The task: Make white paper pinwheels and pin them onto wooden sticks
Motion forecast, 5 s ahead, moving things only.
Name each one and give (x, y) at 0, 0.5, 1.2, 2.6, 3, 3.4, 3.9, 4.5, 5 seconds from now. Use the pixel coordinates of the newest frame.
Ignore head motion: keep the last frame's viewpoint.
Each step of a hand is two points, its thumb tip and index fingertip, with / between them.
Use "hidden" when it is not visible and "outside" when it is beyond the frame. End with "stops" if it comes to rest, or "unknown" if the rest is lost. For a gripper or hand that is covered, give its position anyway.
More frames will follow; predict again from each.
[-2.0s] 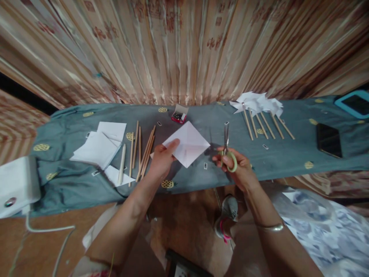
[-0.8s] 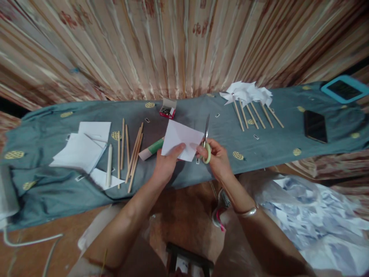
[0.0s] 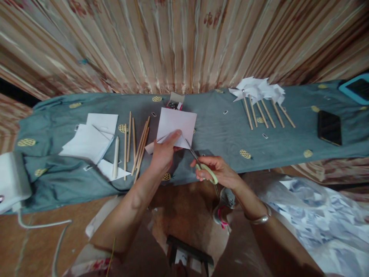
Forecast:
white paper square: (176, 129) (178, 129) (178, 128) (183, 130) (184, 131) (185, 131) stops
left hand: (181, 132)/(178, 130) (184, 132)/(179, 132) (182, 133)/(178, 130) (188, 139)/(184, 138) (189, 140)/(185, 138) stops

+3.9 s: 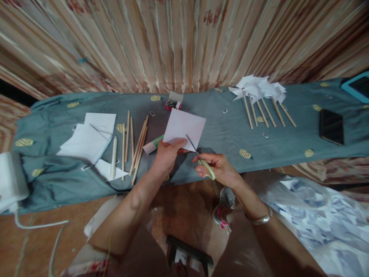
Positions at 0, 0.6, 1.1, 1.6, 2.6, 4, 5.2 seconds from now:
white paper square: (184, 130) (185, 131) (186, 129) (176, 125) (212, 143) (172, 131) (179, 136)
green-handled scissors: (199, 158) (200, 157) (199, 158) (213, 155) (239, 129) (202, 169) (196, 174)
left hand: (188, 140)/(185, 140) (189, 140)/(185, 140) (189, 140)/(185, 139) (181, 132)/(177, 129) (199, 151)/(195, 157) (165, 131)/(169, 128) (171, 136)/(177, 135)
right hand: (195, 170)/(194, 164) (195, 170)/(194, 164) (194, 170)/(194, 164) (210, 164)/(206, 159) (223, 134)/(229, 129) (199, 177)/(191, 169) (193, 186)/(187, 178)

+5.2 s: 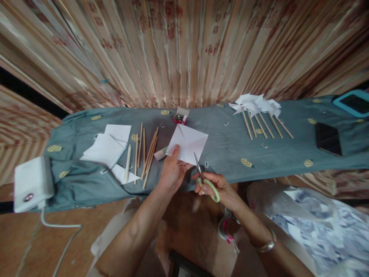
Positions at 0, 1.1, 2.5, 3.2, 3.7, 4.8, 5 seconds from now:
white paper square: (187, 144) (187, 144) (188, 146) (189, 146) (189, 147) (214, 166) (217, 164)
green-handled scissors: (202, 178) (201, 178) (202, 176) (202, 176) (226, 163) (242, 158) (245, 156)
left hand: (180, 144)/(185, 144) (181, 145)/(185, 143) (183, 147)/(188, 146) (183, 147)/(188, 145) (181, 147)/(184, 145) (201, 164)/(200, 167) (194, 157)/(192, 159)
right hand: (200, 187)/(193, 182) (198, 189)/(193, 182) (196, 188)/(196, 180) (196, 187)/(195, 180) (218, 169)/(216, 165) (229, 165)/(231, 157) (232, 163)/(234, 155)

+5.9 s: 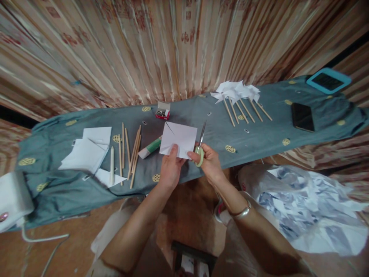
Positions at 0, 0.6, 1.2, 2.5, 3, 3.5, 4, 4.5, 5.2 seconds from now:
white paper square: (179, 141) (163, 138) (167, 140) (169, 141) (171, 141) (171, 142) (171, 142) (171, 143) (183, 148)
green-handled scissors: (199, 148) (184, 171) (185, 170) (186, 169) (187, 168) (186, 167) (186, 167) (186, 167) (219, 147)
left hand: (177, 144)/(181, 142) (163, 141)/(167, 138) (165, 142)/(170, 138) (168, 143)/(173, 139) (170, 145)/(175, 141) (169, 145)/(175, 141) (170, 146)/(177, 143) (170, 146)/(175, 140) (183, 150)/(187, 147)
right hand: (187, 154)/(191, 148) (180, 181)/(179, 178) (181, 179)/(180, 176) (180, 180)/(182, 174) (179, 180)/(182, 174) (179, 179)/(182, 174) (179, 178)/(183, 174) (179, 179)/(182, 174) (218, 155)/(222, 148)

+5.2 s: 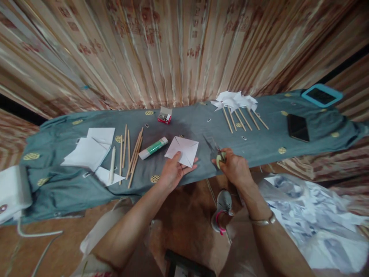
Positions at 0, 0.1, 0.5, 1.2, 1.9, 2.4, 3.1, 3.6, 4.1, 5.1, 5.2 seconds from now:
white paper square: (182, 151) (187, 153) stops
green-handled scissors: (217, 152) (217, 151) (214, 142) (217, 144) stops
green and white glue stick: (154, 148) (154, 148) (154, 148) (154, 148) (156, 148) (166, 148) (210, 147) (214, 143) (207, 144) stops
white glue stick cap: (142, 155) (142, 155) (142, 155) (142, 155) (147, 157) (150, 157) (163, 158) (164, 150) stops
left hand: (182, 153)/(187, 150) (187, 153)/(194, 153) (207, 168)/(214, 176) (187, 170)/(190, 160) (150, 165)/(150, 154) (160, 155)/(161, 151) (168, 160)/(172, 153) (182, 164)/(187, 156) (193, 174)/(195, 160) stops
right hand: (216, 159)/(220, 153) (217, 156)/(222, 149) (216, 148)/(222, 141) (190, 150)/(195, 137) (199, 143)/(201, 133) (181, 157)/(181, 147) (208, 139)/(207, 148) (202, 145)/(205, 148) (193, 151)/(197, 149) (190, 152)/(195, 149) (190, 152)/(195, 149)

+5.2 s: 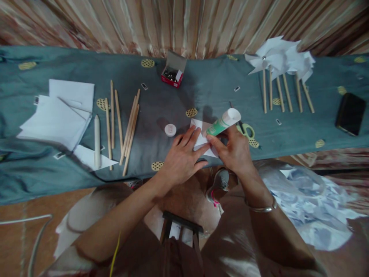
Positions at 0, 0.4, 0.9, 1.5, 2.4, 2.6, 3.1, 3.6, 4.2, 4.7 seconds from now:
green and white glue stick: (222, 124) (222, 123) (218, 122) (216, 126) (222, 131) (223, 131) (224, 127) (222, 125) (217, 124) (215, 128)
right hand: (207, 136)/(213, 131) (207, 135)/(212, 130) (204, 135)/(210, 132) (205, 140)/(209, 133) (210, 142)/(214, 139) (211, 142)/(215, 138) (211, 140)/(215, 137) (209, 138)/(213, 132) (205, 138)/(209, 132) (205, 141)/(209, 135)

